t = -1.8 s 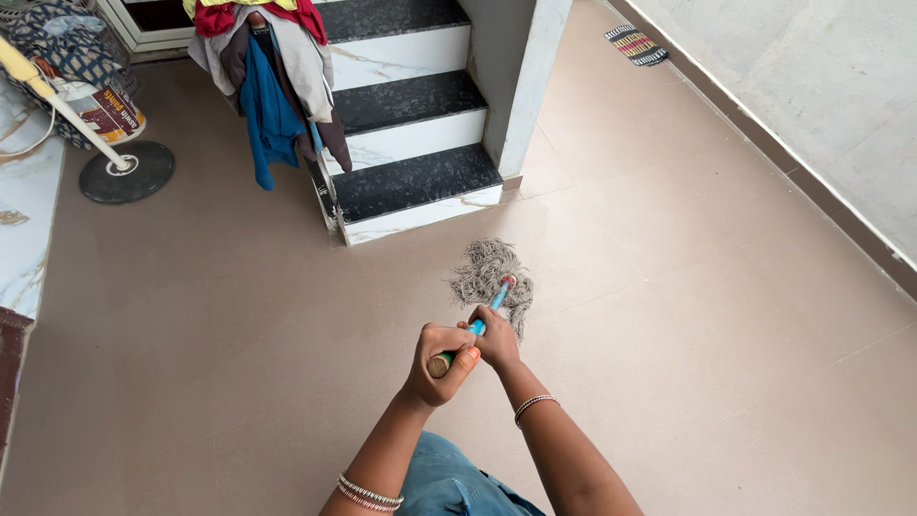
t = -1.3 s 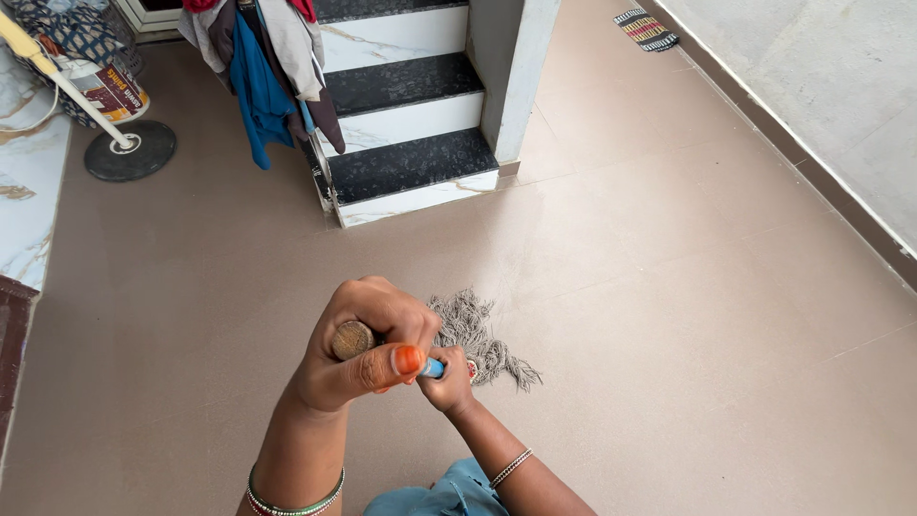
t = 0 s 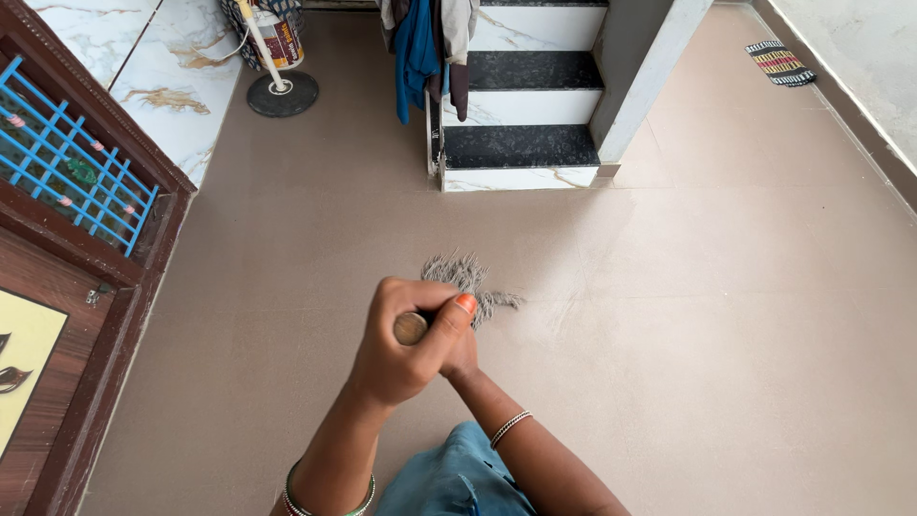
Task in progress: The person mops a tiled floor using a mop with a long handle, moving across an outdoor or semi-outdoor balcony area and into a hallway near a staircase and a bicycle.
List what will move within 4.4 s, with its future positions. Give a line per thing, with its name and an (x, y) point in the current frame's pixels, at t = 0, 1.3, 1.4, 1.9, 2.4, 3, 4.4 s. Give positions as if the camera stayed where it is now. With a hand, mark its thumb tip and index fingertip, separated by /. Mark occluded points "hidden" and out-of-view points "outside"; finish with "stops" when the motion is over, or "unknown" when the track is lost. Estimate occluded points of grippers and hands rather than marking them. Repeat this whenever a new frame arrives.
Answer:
string mop with blue handle: (456, 292) (402, 238) (404, 242) (408, 300) (370, 274) (355, 337) (282, 362)
left hand: (464, 307)/(461, 328) (426, 250)/(427, 263) (422, 240)/(425, 255) (384, 223)/(377, 256) (403, 299)/(400, 316) (406, 385)/(409, 400) (326, 403)/(323, 429)
right hand: (419, 332)/(421, 327) (393, 294)/(392, 277) (378, 301)/(374, 288) (371, 329)/(366, 324) (359, 302)/(377, 306) (352, 369)/(363, 367) (316, 398)/(301, 367)

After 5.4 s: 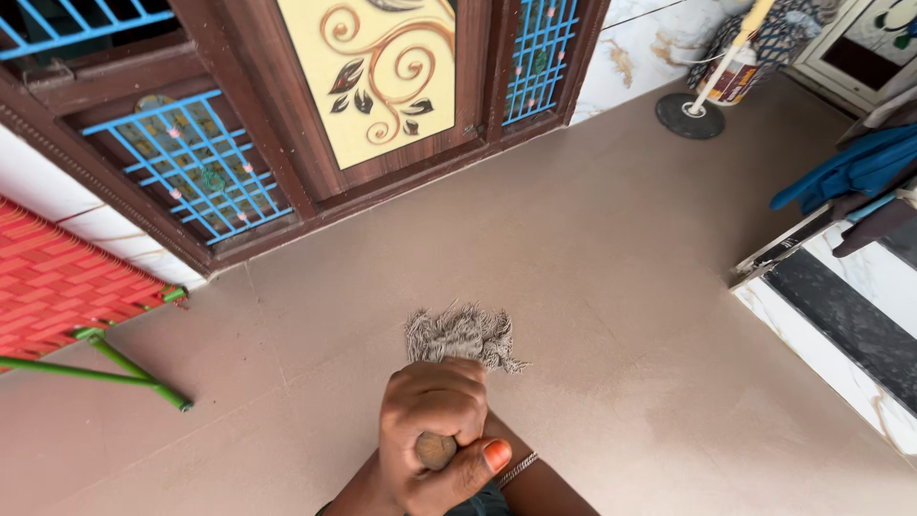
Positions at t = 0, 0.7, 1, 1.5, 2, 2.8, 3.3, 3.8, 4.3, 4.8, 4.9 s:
string mop with blue handle: (461, 350) (434, 239) (413, 222) (388, 230) (354, 203) (335, 249) (282, 339) (252, 325) (234, 304) (156, 362) (137, 371)
left hand: (503, 435)/(447, 447) (427, 318)/(412, 329) (419, 261)/(407, 274) (350, 170)/(332, 198) (394, 210)/(374, 222) (329, 245)/(328, 262) (290, 339)/(235, 378) (261, 356)/(250, 371) (245, 358)/(235, 374) (57, 360)/(39, 411) (44, 374)/(27, 432)
right hand: (410, 390)/(420, 379) (426, 318)/(428, 281) (411, 290)/(416, 255) (353, 275)/(359, 278) (377, 245)/(369, 253) (332, 298)/(345, 301) (309, 395)/(317, 392) (285, 359)/(286, 348) (265, 372)/(264, 338) (113, 435)/(130, 427) (105, 453)/(122, 444)

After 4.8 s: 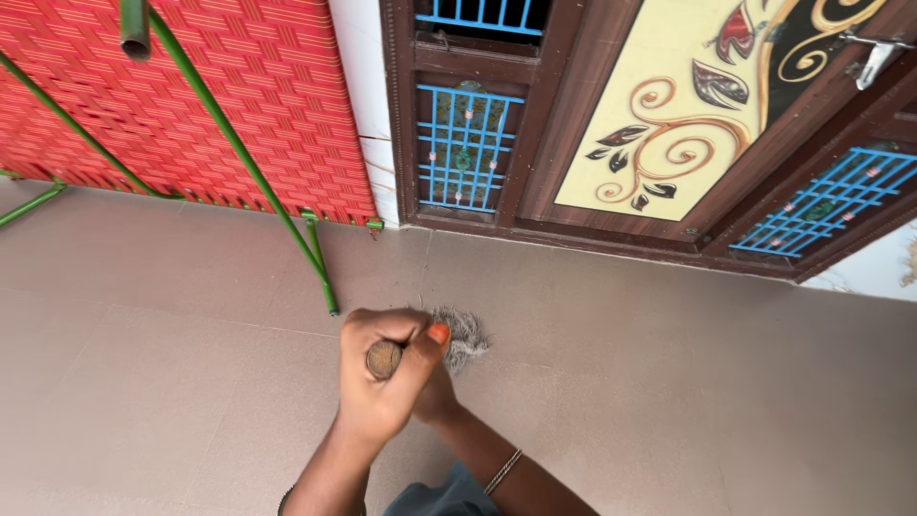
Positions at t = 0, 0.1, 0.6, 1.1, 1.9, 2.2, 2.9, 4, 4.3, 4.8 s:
string mop with blue handle: (450, 341) (438, 344) (394, 330) (390, 274) (362, 348) (317, 309) (295, 285) (330, 291) (320, 333) (449, 383)
left hand: (438, 338)/(407, 370) (440, 355)/(406, 392) (448, 386)/(410, 406) (399, 367)/(379, 382) (319, 435)/(276, 461) (324, 401)/(288, 421) (256, 373)/(239, 406) (222, 311)/(201, 331) (139, 238)/(118, 274) (338, 389)/(311, 401)
right hand: (374, 363)/(382, 360) (364, 375)/(373, 371) (384, 366)/(392, 359) (377, 326)/(385, 319) (325, 388)/(355, 387) (304, 332)/(331, 343) (283, 323)/(299, 330) (311, 308)/(318, 316) (318, 331)/(324, 343) (445, 366)/(451, 385)

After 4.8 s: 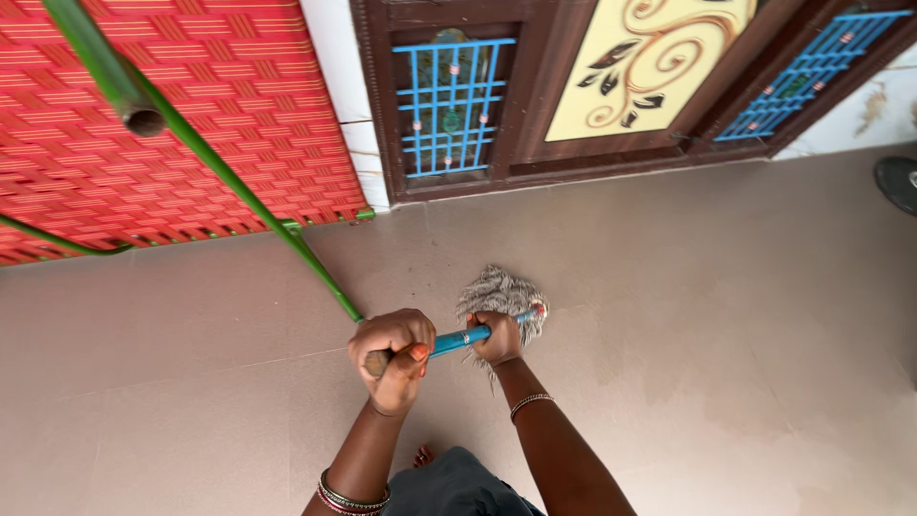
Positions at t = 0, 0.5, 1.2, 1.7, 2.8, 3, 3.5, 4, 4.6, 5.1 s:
string mop with blue handle: (494, 322) (573, 366) outside (636, 421) (701, 514) (753, 495) outside outside outside outside
left hand: (423, 343)/(396, 363) (553, 476)/(496, 466) outside outside outside outside outside outside outside outside
right hand: (470, 315)/(479, 330) (516, 352)/(525, 368) (556, 439)/(571, 431) (598, 394)/(595, 398) (658, 475)/(643, 468) (713, 470)/(700, 477) (724, 455)/(733, 464) (791, 495)/(789, 501) (779, 487)/(800, 485) outside

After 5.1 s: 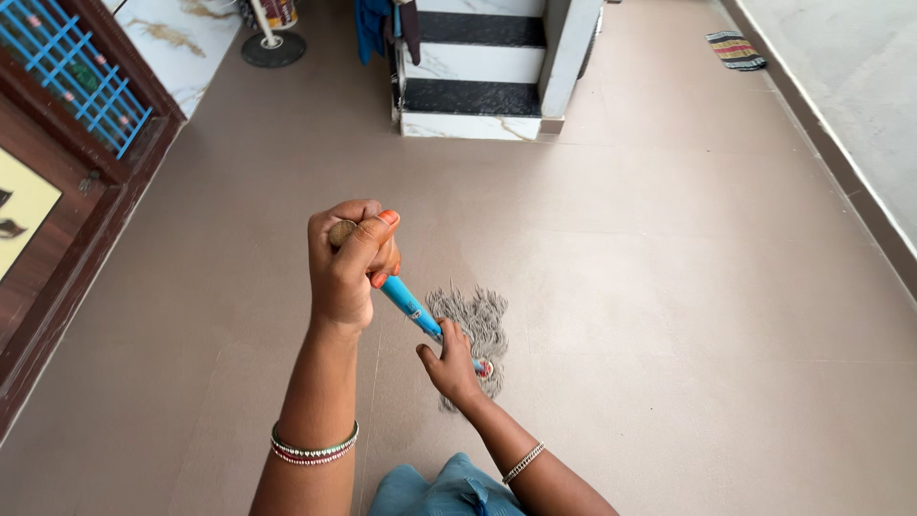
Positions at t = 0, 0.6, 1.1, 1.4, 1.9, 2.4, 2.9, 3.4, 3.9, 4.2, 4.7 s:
string mop with blue handle: (451, 333) (502, 278) (555, 218) (586, 212) (633, 220) (629, 172) (673, 142) (671, 110) (680, 84) (667, 75) (696, 48)
left hand: (391, 221)/(363, 263) (535, 311)/(507, 310) (582, 265)/(561, 272) (606, 179)/(582, 197) (688, 168)/(667, 174) (688, 206)/(667, 214) (731, 146)/(710, 153) (703, 158)/(688, 163) (738, 72)/(721, 86) (708, 76)/(693, 88) (729, 20)/(714, 37)
right hand: (419, 345)/(435, 322) (485, 299)/(488, 306) (539, 248)/(537, 253) (543, 243)/(548, 242) (571, 232)/(568, 237) (595, 217)/(599, 214) (627, 176)/(631, 175) (639, 155)/(647, 159) (638, 123)/(647, 135) (630, 116)/(640, 123) (644, 91)/(649, 97)

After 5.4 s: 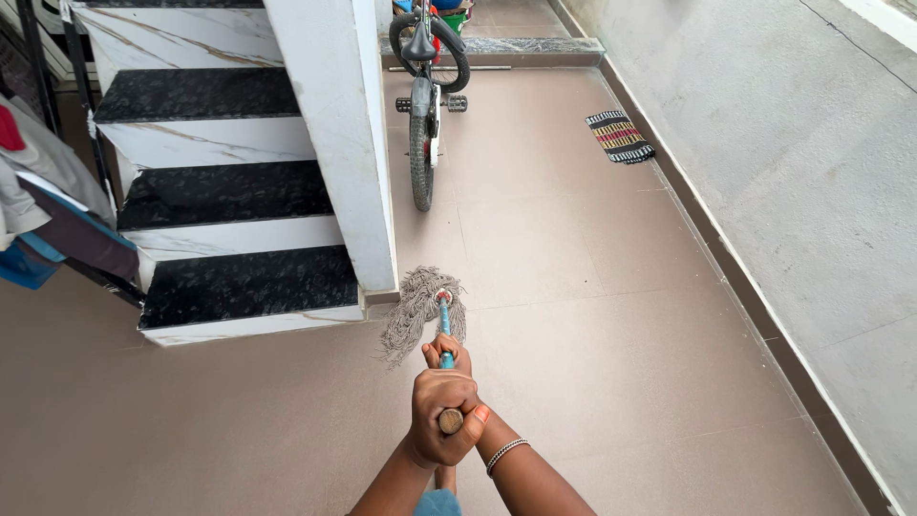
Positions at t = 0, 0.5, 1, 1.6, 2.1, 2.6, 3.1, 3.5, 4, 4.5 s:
string mop with blue handle: (441, 321) (469, 233) (475, 201) (512, 140) (535, 118) (519, 76) (499, 18) (497, 13) (511, 1) outside
left hand: (477, 410)/(454, 418) (498, 303)/(478, 309) (504, 167)/(483, 183) (546, 102)/(526, 117) (585, 45)/(575, 49) (544, 98)/(533, 99) outside outside outside outside
right hand: (422, 347)/(436, 356) (453, 273)/(464, 274) (452, 236)/(451, 245) (491, 158)/(488, 167) (503, 128)/(505, 136) (504, 117)/(507, 120) (473, 44)/(472, 52) (488, 45)/(484, 49) (494, 39)/(494, 44) (494, 21)/(494, 29)

